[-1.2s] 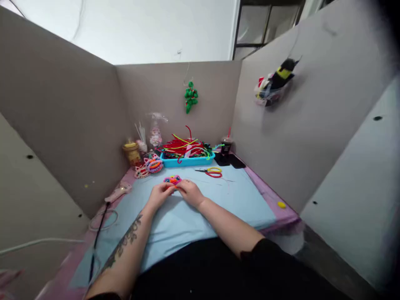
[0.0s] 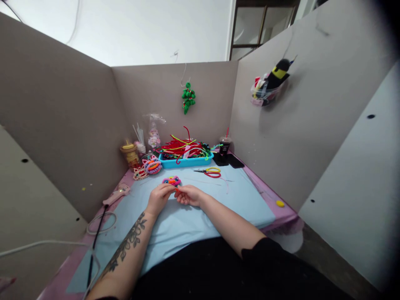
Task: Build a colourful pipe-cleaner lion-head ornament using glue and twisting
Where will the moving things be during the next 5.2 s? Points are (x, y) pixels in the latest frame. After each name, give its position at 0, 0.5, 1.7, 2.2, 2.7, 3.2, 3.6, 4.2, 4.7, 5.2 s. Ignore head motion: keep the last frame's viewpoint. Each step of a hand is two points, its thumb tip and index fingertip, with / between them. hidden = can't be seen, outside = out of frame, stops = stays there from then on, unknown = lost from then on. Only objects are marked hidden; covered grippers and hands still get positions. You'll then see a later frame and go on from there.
right hand: (177, 187)/(175, 196) (175, 188)/(176, 194) (176, 190)/(174, 185) (176, 187)/(179, 190) (175, 189)/(177, 195) (177, 188)/(175, 190) (177, 188)/(177, 189) (177, 185)/(178, 189) (176, 188)/(178, 193) (178, 190)/(176, 192)

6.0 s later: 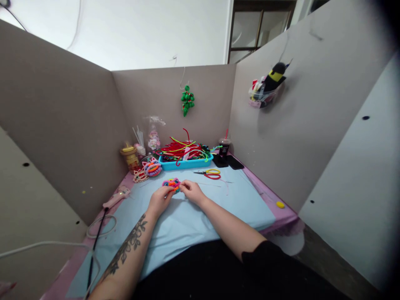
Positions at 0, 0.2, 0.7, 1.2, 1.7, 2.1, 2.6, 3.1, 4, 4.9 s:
left hand: (174, 192)/(176, 190) (175, 193)/(177, 191) (176, 192)/(177, 191) (172, 188)/(169, 181) (170, 188)/(171, 186) (175, 192)/(176, 189) stops

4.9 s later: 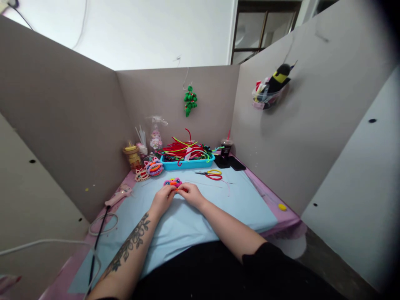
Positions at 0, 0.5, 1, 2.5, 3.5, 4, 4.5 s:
left hand: (176, 191)/(177, 190) (172, 189)/(173, 188) (173, 191)/(175, 190) (169, 189)/(171, 188) (169, 190)/(170, 189) (162, 191)/(163, 181) (162, 192)/(161, 183)
right hand: (178, 191)/(177, 192) (180, 188)/(177, 185) (180, 190)/(177, 187) (184, 186)/(182, 187) (182, 187)/(179, 184) (180, 190)/(178, 192) (180, 189)/(179, 191)

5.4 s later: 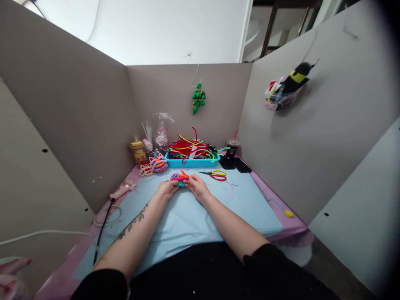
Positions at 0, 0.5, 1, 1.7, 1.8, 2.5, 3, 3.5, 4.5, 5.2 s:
colourful pipe-cleaner lion head: (179, 180) (185, 181) (187, 180) (187, 181) (187, 181) (187, 181) (185, 181) (185, 180) (182, 176) (180, 174)
left hand: (178, 181)/(175, 176) (178, 177)/(180, 176) (183, 179)/(184, 179) (185, 184)/(185, 179) (185, 185)/(185, 179) (185, 185)/(185, 180) (187, 187)/(185, 178) (187, 189)/(186, 176) (181, 180)/(179, 175) (183, 179)/(173, 171)

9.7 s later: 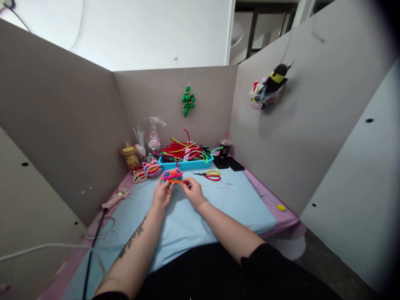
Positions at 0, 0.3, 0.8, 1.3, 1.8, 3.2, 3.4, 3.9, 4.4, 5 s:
colourful pipe-cleaner lion head: (172, 177) (175, 176) (178, 178) (179, 179) stops
left hand: (170, 180)/(165, 172) (171, 181)/(167, 172) (172, 182)/(169, 172) (175, 183)/(172, 174) stops
right hand: (182, 184)/(182, 183) (186, 182)/(184, 183) (186, 180)/(189, 179) stops

